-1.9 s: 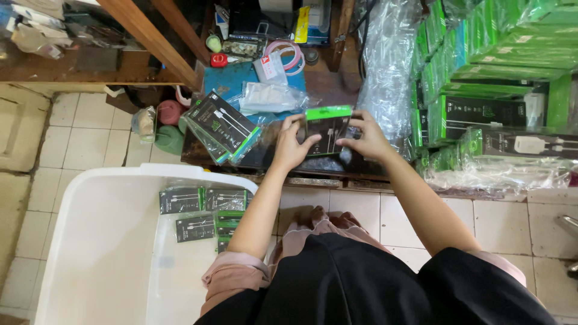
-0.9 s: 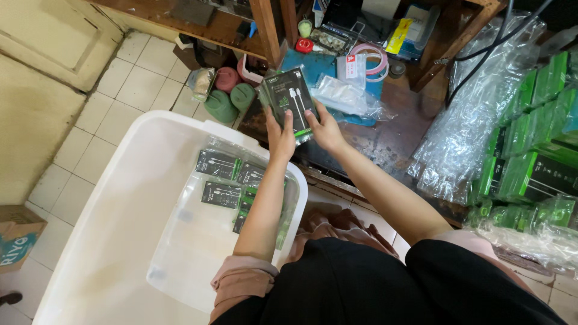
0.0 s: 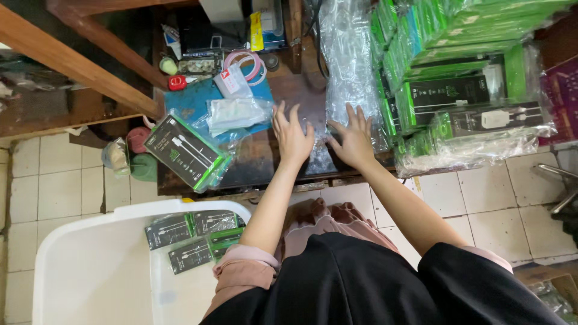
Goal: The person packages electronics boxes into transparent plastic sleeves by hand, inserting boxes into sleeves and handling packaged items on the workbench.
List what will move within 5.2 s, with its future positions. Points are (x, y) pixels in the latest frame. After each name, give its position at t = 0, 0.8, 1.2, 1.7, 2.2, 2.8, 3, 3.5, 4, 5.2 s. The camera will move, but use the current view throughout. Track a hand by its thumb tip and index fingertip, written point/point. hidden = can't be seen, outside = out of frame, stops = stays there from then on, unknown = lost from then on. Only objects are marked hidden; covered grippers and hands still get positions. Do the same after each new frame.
small clear plastic sleeve: (318, 149) (282, 132) (286, 121) (339, 92) (350, 61) (307, 115) (314, 131) (329, 159) stops
black and green cable box: hidden hidden hidden hidden outside outside outside outside outside (345, 81)
long clear plastic bag: hidden hidden hidden hidden hidden hidden hidden outside outside (346, 87)
left hand: (308, 124)/(297, 105) (269, 124)/(284, 122) (259, 107)/(270, 102) (332, 98)/(337, 90) (294, 41)/(298, 54) (273, 100)/(275, 94) (288, 105)/(285, 99) (530, 7)/outside outside (317, 76)/(308, 62)
right hand: (330, 138)/(331, 119) (279, 122)/(283, 116) (293, 113)/(302, 110) (342, 66)/(343, 60) (384, 58)/(386, 61) (426, 49)/(440, 34) (505, 6)/outside outside (539, 18)/outside (355, 140)/(358, 111)

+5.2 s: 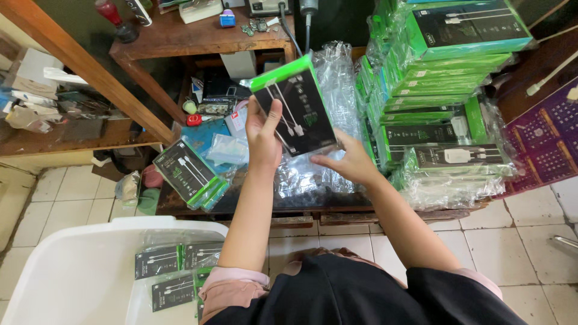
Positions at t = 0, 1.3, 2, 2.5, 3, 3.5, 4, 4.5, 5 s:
small clear plastic sleeve: (298, 178) (298, 178) (298, 178) (298, 178) (298, 178) (300, 169) (290, 173) (299, 180) (292, 158)
black and green cable box: (294, 107) (307, 171) (328, 150) (343, 159) (348, 168) (337, 145) (326, 143) (308, 137) (318, 127)
long clear plastic bag: (298, 113) (289, 159) (326, 68) (361, 25) (338, 84) (310, 89) stops
left hand: (276, 104)/(271, 95) (291, 75)/(293, 80) (328, 117)/(319, 111) (344, 60)/(344, 61) (342, 100)/(320, 96) (298, 158)/(289, 143) (285, 176)/(272, 171) (315, 186)/(319, 176) (276, 127)/(292, 116)
right hand: (313, 159)/(316, 137) (316, 186)/(301, 176) (331, 173)/(326, 159) (353, 173)/(350, 168) (357, 180)/(359, 176) (346, 161)/(353, 154) (330, 167)/(330, 160) (324, 152)/(316, 154) (332, 149)/(322, 148)

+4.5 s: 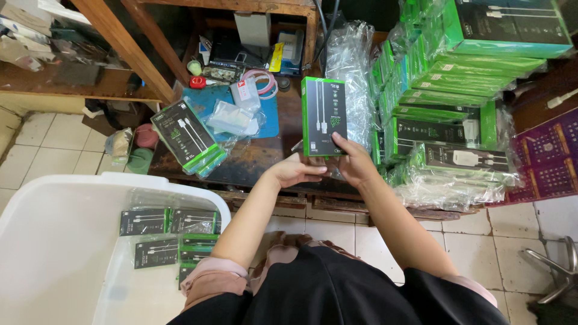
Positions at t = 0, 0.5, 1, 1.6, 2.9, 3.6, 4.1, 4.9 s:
small clear plastic sleeve: (309, 161) (313, 133) (277, 49) (318, 71) (290, 53) (277, 16) (269, 18) (254, 17)
black and green cable box: (324, 117) (338, 108) (344, 113) (360, 77) (327, 121) (312, 117) (309, 119) (314, 114)
left hand: (321, 169)/(326, 160) (293, 101)/(312, 92) (281, 74)/(278, 49) (305, 118)/(322, 87) (321, 79)/(326, 79) (317, 74)/(315, 80) (313, 76)/(313, 77) (299, 67)/(301, 66)
right hand: (338, 135)/(328, 136) (347, 134)/(336, 131) (342, 139)/(340, 132) (359, 114)/(348, 101) (362, 113)/(349, 88) (346, 114)/(336, 93) (343, 116)/(334, 95) (345, 111)/(336, 91)

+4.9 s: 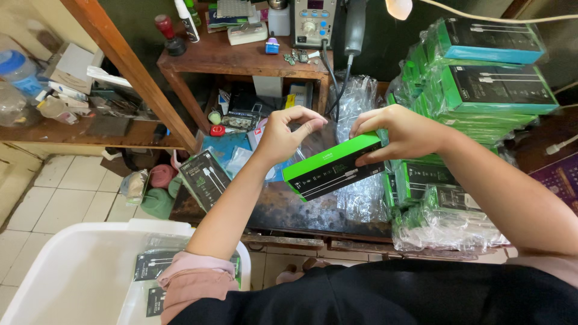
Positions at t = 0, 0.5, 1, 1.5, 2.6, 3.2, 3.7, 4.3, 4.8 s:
small clear plastic sleeve: (322, 140) (322, 139) (323, 140) (324, 144) (319, 149) (316, 149) (317, 146) (327, 143) (334, 154)
black and green cable box: (334, 167) (331, 169) (327, 170) (324, 172) (320, 176) (316, 176) (318, 174) (331, 166) (329, 174)
left hand: (319, 124)/(321, 123) (318, 124)/(308, 129) (326, 137)/(327, 127) (325, 136)/(319, 137) (322, 145)/(318, 139) (319, 144)/(315, 144) (321, 137)/(303, 143) (322, 136)/(320, 133) (336, 151)/(330, 145)
right hand: (363, 165)/(354, 147) (359, 167)/(351, 149) (356, 167)/(348, 149) (351, 170)/(344, 152) (345, 175)/(334, 156) (341, 175)/(330, 155) (344, 175)/(332, 153) (358, 171)/(355, 153) (353, 180)/(345, 162)

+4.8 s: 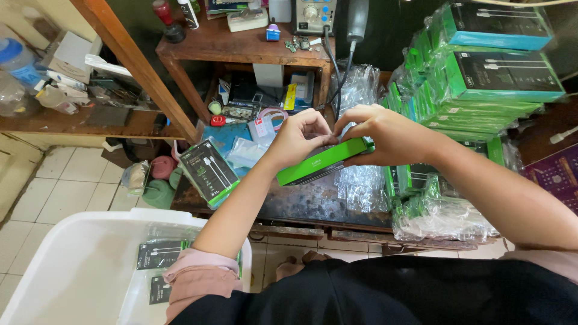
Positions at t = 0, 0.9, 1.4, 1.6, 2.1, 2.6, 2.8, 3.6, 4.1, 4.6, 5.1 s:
small clear plastic sleeve: (331, 143) (332, 142) (339, 134) (339, 134) (339, 134) (338, 143) (328, 150) (320, 146) (320, 145) (312, 136) (315, 143)
black and green cable box: (325, 162) (331, 162) (339, 152) (342, 152) (343, 156) (335, 162) (337, 173) (334, 176) (334, 175) (389, 107) (389, 100)
left hand: (333, 140)/(328, 134) (332, 136)/(314, 135) (336, 133)/(329, 123) (337, 130)/(325, 134) (339, 144)/(323, 90) (330, 150)/(330, 135) (324, 143)/(328, 121) (317, 125)/(313, 116) (317, 124)/(315, 117) (310, 126)/(307, 115) (321, 136)/(321, 123)
right hand: (349, 168)/(342, 150) (357, 169)/(353, 150) (365, 160)/(363, 139) (367, 162)/(368, 142) (366, 164)/(368, 145) (358, 171)/(357, 150) (360, 177)/(356, 157) (357, 179)/(350, 160) (356, 177)/(347, 157) (420, 115)/(422, 94) (418, 99)/(423, 82)

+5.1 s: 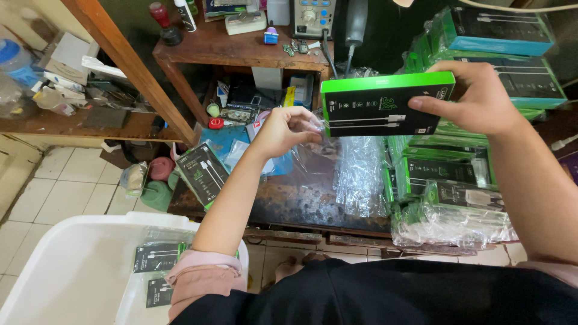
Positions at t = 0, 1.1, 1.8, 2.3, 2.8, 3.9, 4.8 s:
small clear plastic sleeve: (312, 146) (307, 164) (312, 169) (314, 195) (320, 193) (311, 182) (320, 176)
black and green cable box: (387, 105) (376, 129) (367, 133) (350, 130) (345, 128) (340, 126) (330, 134)
left hand: (318, 140)/(319, 126) (316, 138)/(319, 125) (323, 147)/(323, 137) (306, 174)/(348, 166) (305, 164)/(346, 156) (300, 153)/(328, 145) (309, 127)/(354, 124)
right hand: (415, 104)/(421, 87) (402, 124)/(406, 114) (385, 127)/(390, 115) (359, 120)/(351, 103) (351, 120)/(346, 104) (346, 112)/(341, 91) (329, 114)/(316, 93)

